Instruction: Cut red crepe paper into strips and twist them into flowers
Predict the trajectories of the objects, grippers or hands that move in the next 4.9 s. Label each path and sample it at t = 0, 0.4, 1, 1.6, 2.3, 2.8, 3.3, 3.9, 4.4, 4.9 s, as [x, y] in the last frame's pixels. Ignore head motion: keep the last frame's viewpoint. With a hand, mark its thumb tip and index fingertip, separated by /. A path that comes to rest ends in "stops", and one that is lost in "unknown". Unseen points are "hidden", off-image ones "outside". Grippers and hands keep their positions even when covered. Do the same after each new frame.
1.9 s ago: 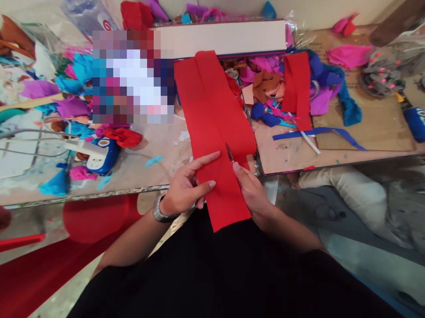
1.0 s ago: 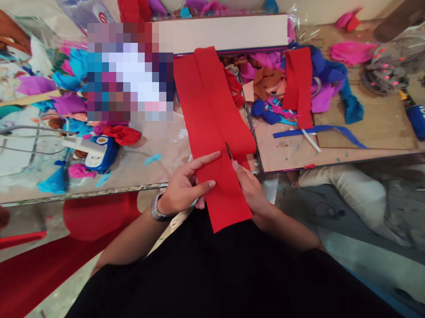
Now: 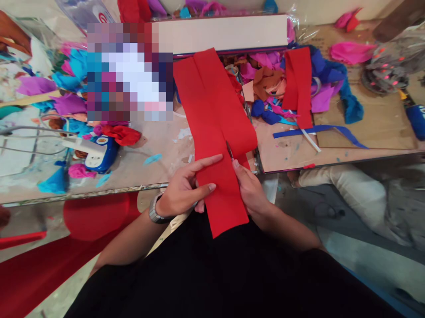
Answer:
pink-handled thread snips: [230, 154] [231, 153] [232, 155] [231, 154] [230, 156] [232, 160] [233, 166] stops
left hand: [219, 186]/[220, 156] [219, 190]/[221, 160] [218, 169]/[216, 146] [218, 172]/[215, 145] [216, 172]/[213, 143] [215, 174]/[211, 143] [215, 179]/[213, 144] stops
right hand: [233, 158]/[218, 165] [233, 157]/[220, 162] [234, 160]/[221, 163] [233, 159]/[219, 162] [232, 161]/[219, 165] [234, 161]/[220, 165] [233, 164]/[222, 169] [233, 168]/[226, 173] stops

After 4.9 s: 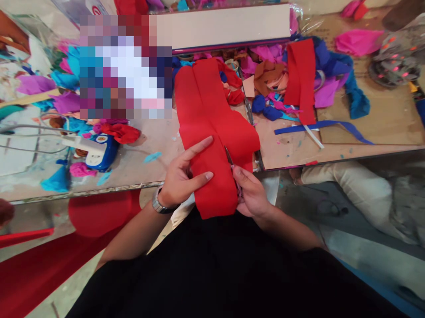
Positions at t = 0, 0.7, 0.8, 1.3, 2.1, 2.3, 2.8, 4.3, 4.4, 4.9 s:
large red crepe paper sheet: [214, 131] [214, 131] [215, 131] [214, 132] [215, 130] [216, 132] [214, 134] [210, 141] stops
left hand: [214, 176]/[211, 139] [215, 178]/[212, 140] [216, 179]/[213, 140] [216, 182]/[211, 141] [217, 185]/[214, 145] [209, 167]/[206, 138] [217, 170]/[210, 137] [216, 167]/[204, 133] stops
right hand: [233, 166]/[226, 173] [233, 162]/[226, 170] [234, 163]/[228, 170] [232, 165]/[224, 170] [231, 160]/[222, 163] [230, 163]/[226, 171] [232, 163]/[223, 168] [227, 169]/[217, 175] stops

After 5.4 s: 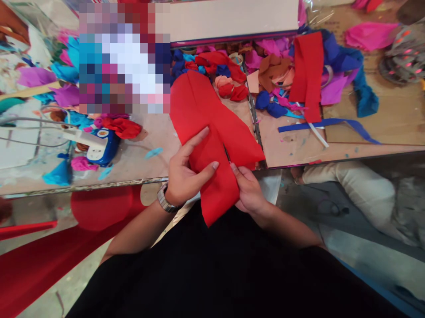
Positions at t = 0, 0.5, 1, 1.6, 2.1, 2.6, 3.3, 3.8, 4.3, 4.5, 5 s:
large red crepe paper sheet: [213, 138] [214, 141] [212, 141] [213, 141] [204, 141] [212, 154] [211, 138] [240, 79] [192, 41] [221, 109] [227, 116]
pink-handled thread snips: [228, 158] [229, 156] [227, 157] [227, 157] [241, 198] [255, 139] [268, 103] outside [290, 51] [260, 101] [268, 87]
left hand: [219, 164]/[207, 129] [221, 170]/[210, 131] [222, 173]/[206, 129] [221, 171]/[206, 130] [193, 151]/[187, 130] [204, 178]/[195, 131] [204, 180]/[181, 117] [226, 85]/[224, 70] outside [205, 48]/[193, 47] [199, 95]/[203, 78]
right hand: [231, 163]/[224, 173] [231, 159]/[222, 170] [228, 160]/[220, 167] [228, 160]/[220, 167] [235, 209]/[244, 211] [248, 138]/[245, 140] [238, 116]/[243, 102] outside [243, 81]/[227, 53] [253, 107]/[243, 111] [254, 104]/[248, 94]

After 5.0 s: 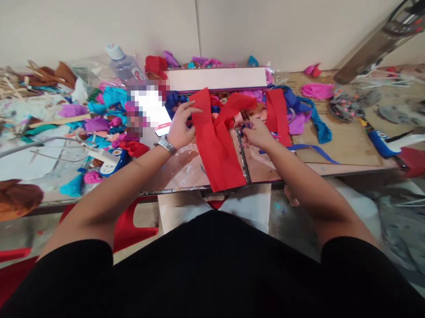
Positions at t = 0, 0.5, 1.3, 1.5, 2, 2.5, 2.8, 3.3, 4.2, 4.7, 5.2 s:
large red crepe paper sheet: [218, 141] [218, 146] [211, 137] [209, 134] [210, 135] [209, 135] [208, 134] stops
pink-handled thread snips: [247, 122] [239, 104] [234, 131] [239, 177] [220, 210] [220, 203] [220, 200] stops
left hand: [197, 126]/[200, 115] [205, 156]/[204, 143] [204, 164]/[203, 154] [202, 174]/[207, 163] [203, 171]/[203, 165] [204, 178]/[206, 170] [202, 180]/[206, 170] stops
right hand: [238, 133]/[233, 126] [230, 111]/[231, 106] [231, 119]/[226, 136] [237, 169]/[227, 178] [218, 205]/[211, 210] [220, 192]/[209, 202] [219, 191]/[211, 201] [218, 189]/[214, 203] stops

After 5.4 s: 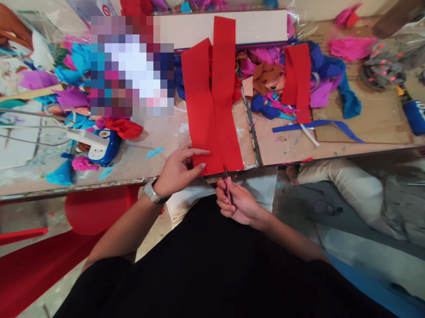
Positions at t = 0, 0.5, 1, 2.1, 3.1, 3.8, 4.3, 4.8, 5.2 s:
pink-handled thread snips: [227, 185] [227, 185] [228, 182] [229, 183] [228, 180] [226, 181] [225, 188] [225, 187] [222, 207]
right hand: [225, 174]/[225, 189] [225, 173]/[224, 189] [225, 174]/[215, 184] [227, 172]/[223, 186] [227, 169]/[219, 184] [225, 170]/[216, 187] [226, 177]/[215, 194] [225, 173]/[215, 194] [224, 189]/[211, 213]

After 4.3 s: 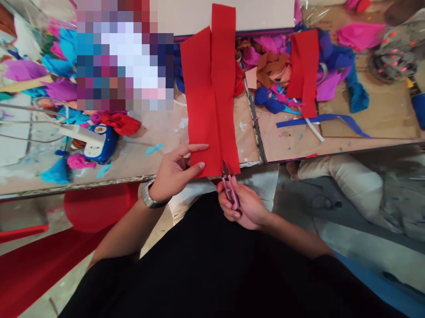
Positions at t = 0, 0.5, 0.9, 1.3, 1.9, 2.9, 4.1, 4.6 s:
pink-handled thread snips: [229, 185] [229, 185] [227, 206] [229, 191] [224, 185] stops
left hand: [208, 164]/[209, 148] [209, 165]/[208, 148] [208, 161]/[210, 143] [207, 165]/[209, 145] [204, 170]/[207, 151] stops
right hand: [230, 174]/[219, 192] [230, 170]/[218, 192] [229, 188]/[215, 212] [229, 177]/[219, 196] [224, 173]/[217, 191] [221, 170]/[214, 188] stops

